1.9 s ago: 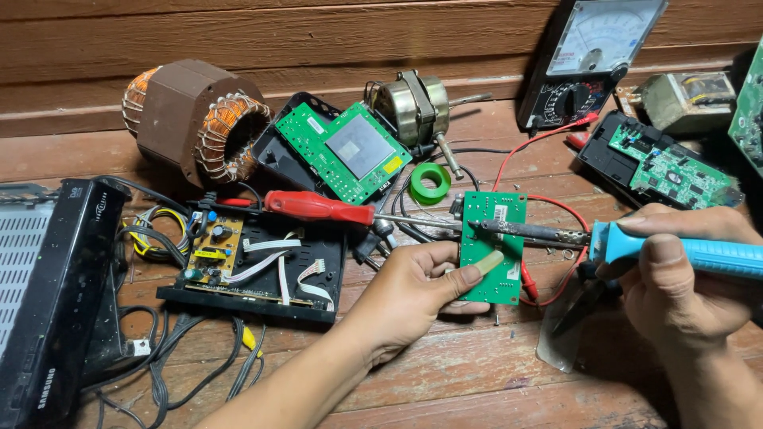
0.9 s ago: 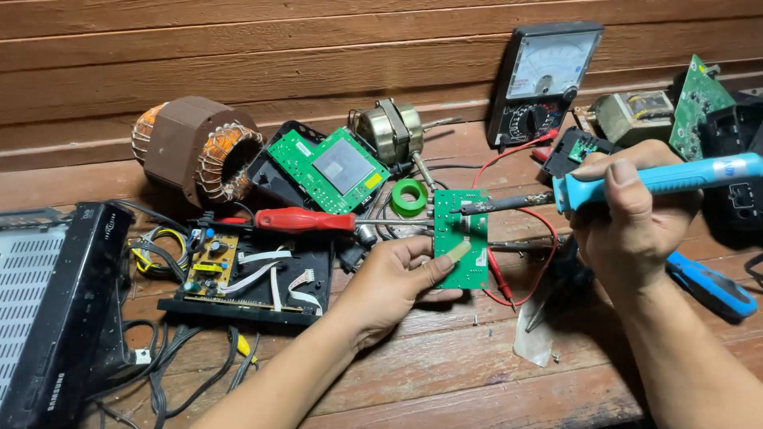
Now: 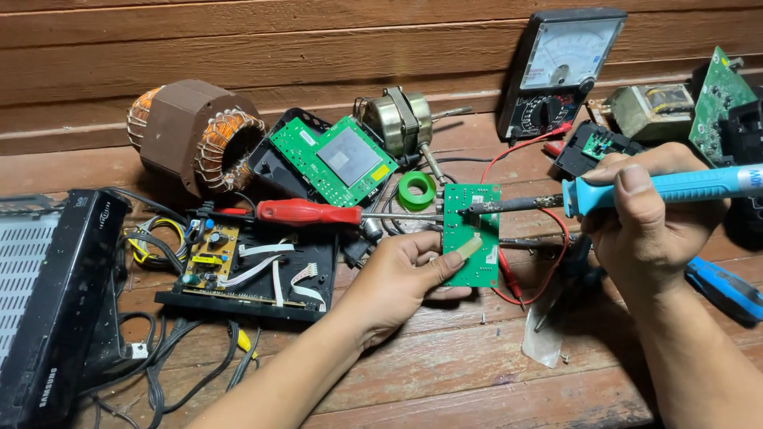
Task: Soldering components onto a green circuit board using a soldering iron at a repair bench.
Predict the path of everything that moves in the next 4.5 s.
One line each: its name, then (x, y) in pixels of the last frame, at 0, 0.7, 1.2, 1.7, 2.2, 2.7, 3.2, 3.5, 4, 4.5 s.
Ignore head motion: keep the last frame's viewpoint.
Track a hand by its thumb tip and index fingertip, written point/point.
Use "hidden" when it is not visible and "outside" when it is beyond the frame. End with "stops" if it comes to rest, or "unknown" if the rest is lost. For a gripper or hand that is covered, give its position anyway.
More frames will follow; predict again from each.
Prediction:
right hand: (627, 171)/(612, 183) (623, 169)/(604, 180) (613, 174)/(597, 183) (615, 171)/(596, 180) (611, 171)/(592, 180) (637, 177)/(615, 188) (620, 175)/(600, 183) (618, 176)/(596, 185) (617, 176)/(598, 183) (610, 178)/(593, 182)

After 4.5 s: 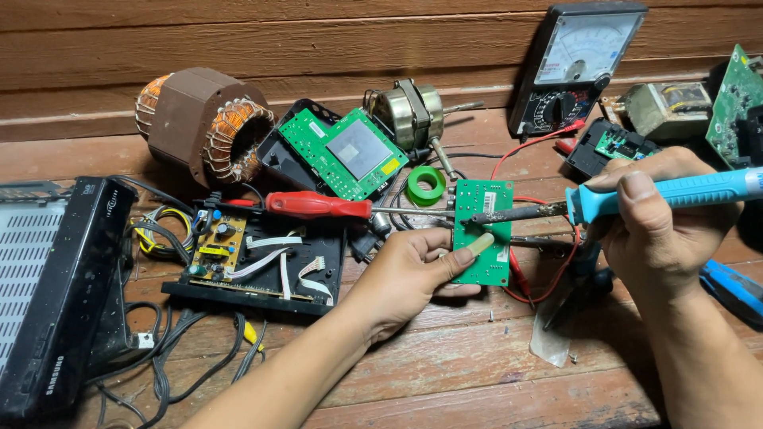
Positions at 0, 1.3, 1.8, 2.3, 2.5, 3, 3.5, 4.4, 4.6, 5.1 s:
blue-handled soldering iron: (596, 204) (612, 196) (608, 195) (607, 195) (601, 196) (598, 196) (603, 197) (606, 202) (606, 202) (596, 203)
right hand: (629, 176)/(610, 180) (648, 170)/(635, 184) (640, 169)/(623, 184) (639, 169)/(620, 183) (635, 171)/(615, 179) (632, 170)/(610, 177) (638, 170)/(615, 183) (638, 173)/(621, 184) (640, 175)/(623, 183) (627, 174)/(611, 183)

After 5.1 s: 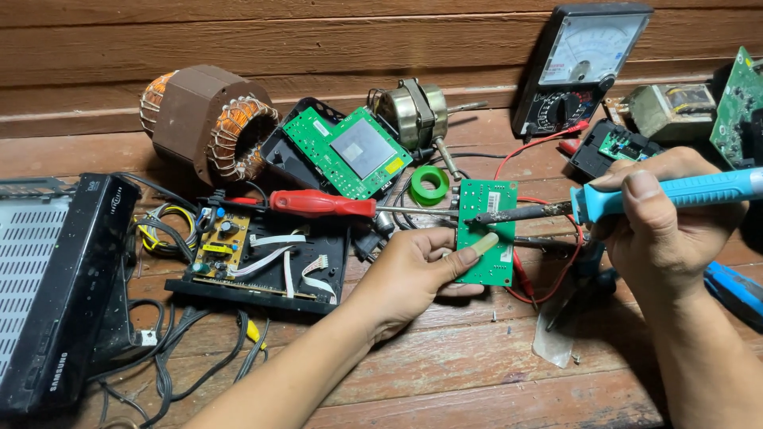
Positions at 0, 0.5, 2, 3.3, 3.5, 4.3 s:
right hand: (632, 175)/(616, 184) (630, 176)/(614, 184) (643, 173)/(632, 189) (648, 170)/(624, 177) stops

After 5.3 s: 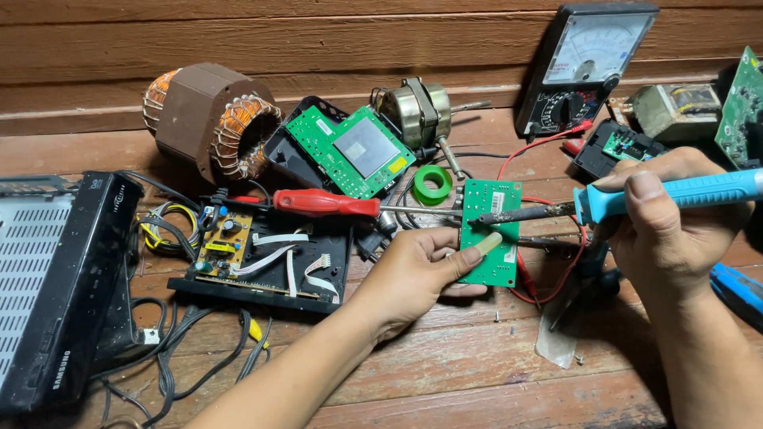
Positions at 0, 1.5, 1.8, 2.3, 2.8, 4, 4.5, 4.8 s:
blue-handled soldering iron: (604, 204) (619, 196) (618, 196) (620, 196) (610, 196) (605, 204) (606, 205) (617, 203)
right hand: (635, 176)/(619, 184) (655, 174)/(635, 181) (654, 170)/(630, 177) (657, 170)/(630, 183) (645, 173)/(624, 179) (637, 176)/(620, 185) (639, 177)/(621, 187) (652, 178)/(636, 186)

